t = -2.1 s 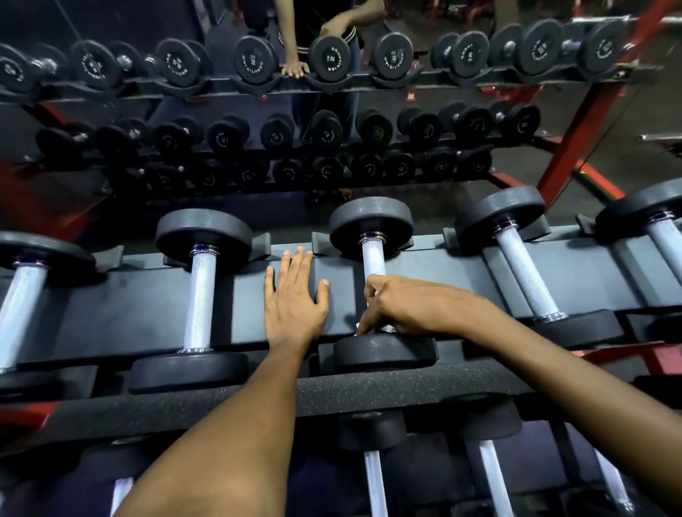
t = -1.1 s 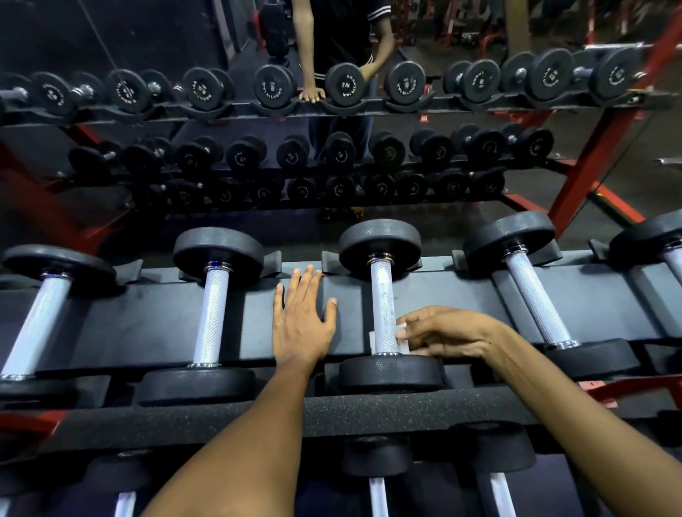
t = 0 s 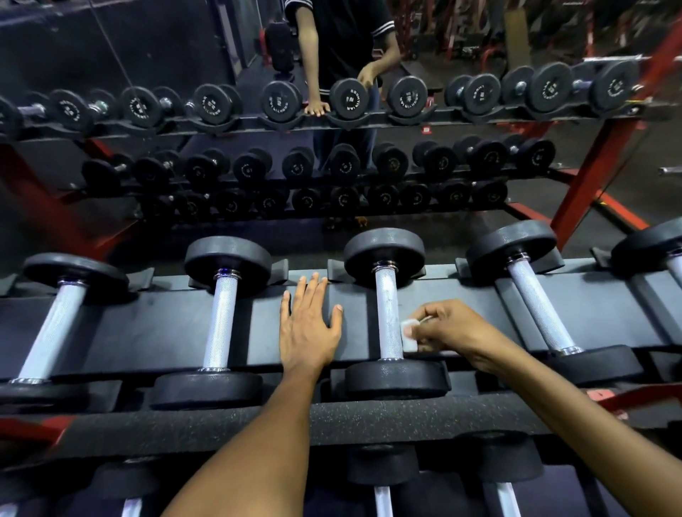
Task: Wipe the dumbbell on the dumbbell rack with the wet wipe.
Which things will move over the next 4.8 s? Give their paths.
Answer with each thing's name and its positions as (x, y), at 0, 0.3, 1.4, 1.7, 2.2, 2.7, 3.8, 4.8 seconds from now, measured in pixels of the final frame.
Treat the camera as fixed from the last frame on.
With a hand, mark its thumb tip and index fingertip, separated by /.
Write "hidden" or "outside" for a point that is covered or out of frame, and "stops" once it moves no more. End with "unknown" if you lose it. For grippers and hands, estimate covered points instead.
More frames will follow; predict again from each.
white wet wipe: (409, 335) (403, 302) (397, 271) (383, 303) (373, 349) hidden (415, 275) (382, 274)
right hand: (401, 334)/(405, 332) (400, 316)/(397, 311) (419, 282)/(393, 276) (406, 293)/(380, 290) (386, 341)/(370, 337) (384, 299)/(376, 305) (455, 275)/(411, 274) (405, 285)/(382, 275)

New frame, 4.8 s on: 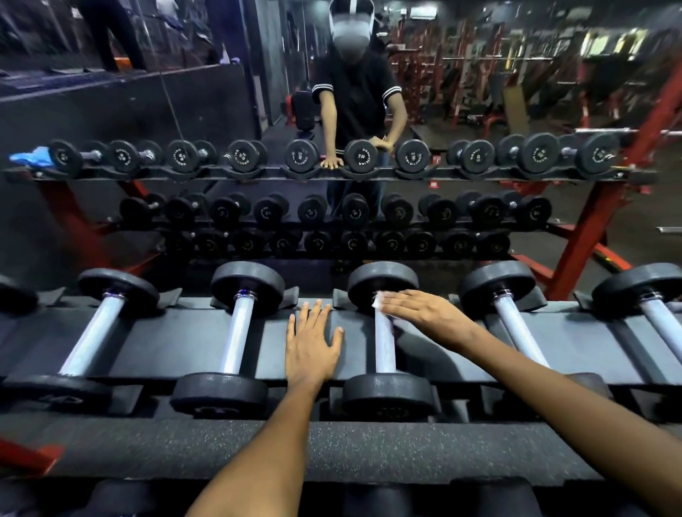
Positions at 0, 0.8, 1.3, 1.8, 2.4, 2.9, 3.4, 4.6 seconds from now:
white wet wipe: (380, 302) hidden hidden hidden (395, 306) (368, 295) (365, 312) (396, 320)
right hand: (400, 311)/(380, 303) (362, 299)/(363, 296) (370, 298)/(372, 294) (363, 296)/(368, 297) (381, 297)/(381, 301) (381, 286)/(384, 296) (367, 306)/(361, 307) (400, 325)/(387, 320)

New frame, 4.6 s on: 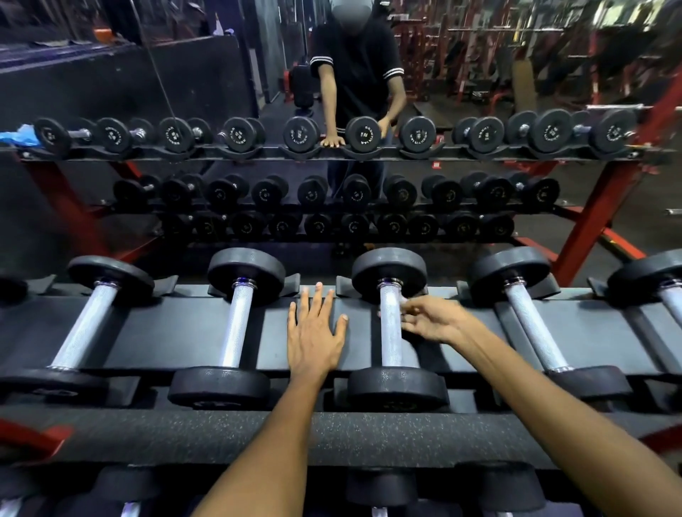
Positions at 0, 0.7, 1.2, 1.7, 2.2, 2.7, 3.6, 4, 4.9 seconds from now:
white wet wipe: (403, 309) (376, 302) hidden hidden hidden (387, 294) (584, 315) (596, 335) (564, 360)
left hand: (342, 311)/(326, 282) (341, 312)/(327, 286) (343, 313)/(328, 286) (342, 312)/(328, 287) (341, 312)/(327, 287) (341, 314)/(325, 287) (484, 318)/(461, 299) (481, 321)/(452, 292) (485, 321)/(455, 292)
right hand: (407, 314)/(393, 309) (398, 296)/(376, 297) (361, 276)/(366, 279) (362, 280)/(370, 281) (345, 282)/(354, 290) (391, 296)/(392, 301) (598, 335)/(581, 319) (592, 338)/(594, 331) (574, 365)/(551, 366)

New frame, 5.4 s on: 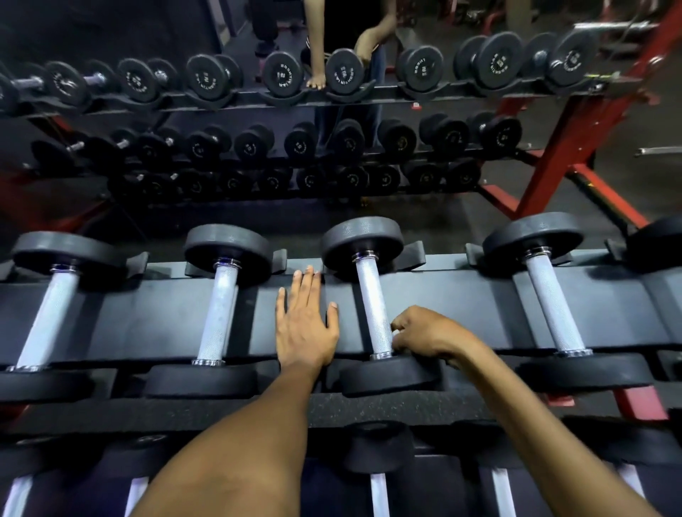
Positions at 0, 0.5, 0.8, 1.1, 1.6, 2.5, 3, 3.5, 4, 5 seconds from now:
white wet wipe: (395, 336) (362, 359) (375, 350) (414, 331) (369, 346) (389, 276) (380, 286) (391, 346) (362, 293) hidden
right hand: (402, 340)/(394, 348) (379, 340)/(357, 347) (400, 343)/(368, 350) (412, 327)/(393, 330) (385, 354)/(372, 347) (392, 282)/(390, 283) (383, 291)/(374, 288) (399, 327)/(381, 330) (394, 286)/(362, 292) (380, 293)/(378, 300)

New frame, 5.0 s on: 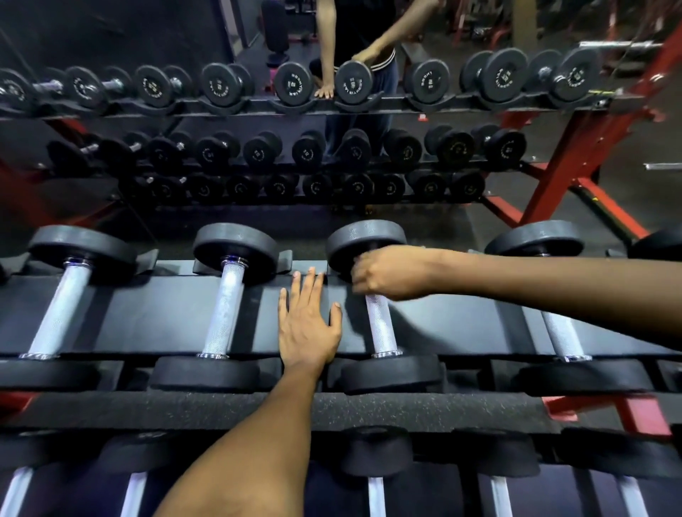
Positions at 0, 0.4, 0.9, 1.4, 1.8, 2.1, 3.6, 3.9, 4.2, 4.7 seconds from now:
white wet wipe: hidden hidden (402, 340) (387, 264) hidden hidden (351, 273) (352, 273) (352, 273) (355, 277)
right hand: (382, 295)/(380, 302) (361, 308)/(365, 307) (417, 327)/(398, 338) (381, 264)/(385, 257) (352, 264)/(357, 260) (347, 259)/(350, 257) (381, 269)/(357, 271) (358, 283)/(362, 287) (365, 267)/(357, 269) (381, 271)/(368, 272)

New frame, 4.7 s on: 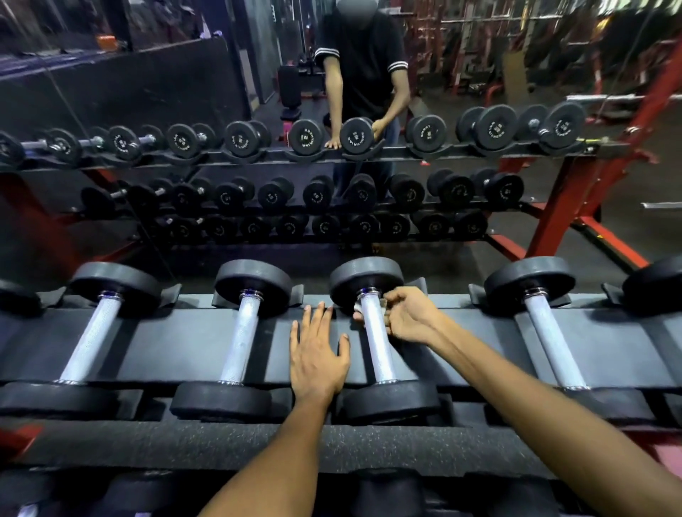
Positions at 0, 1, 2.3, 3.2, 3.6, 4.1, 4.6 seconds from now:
white wet wipe: (362, 309) hidden outside outside outside outside outside
left hand: (342, 332)/(326, 301) (343, 332)/(325, 300) outside outside outside outside outside
right hand: (386, 304)/(374, 305) (348, 295)/(356, 294) outside outside outside outside outside

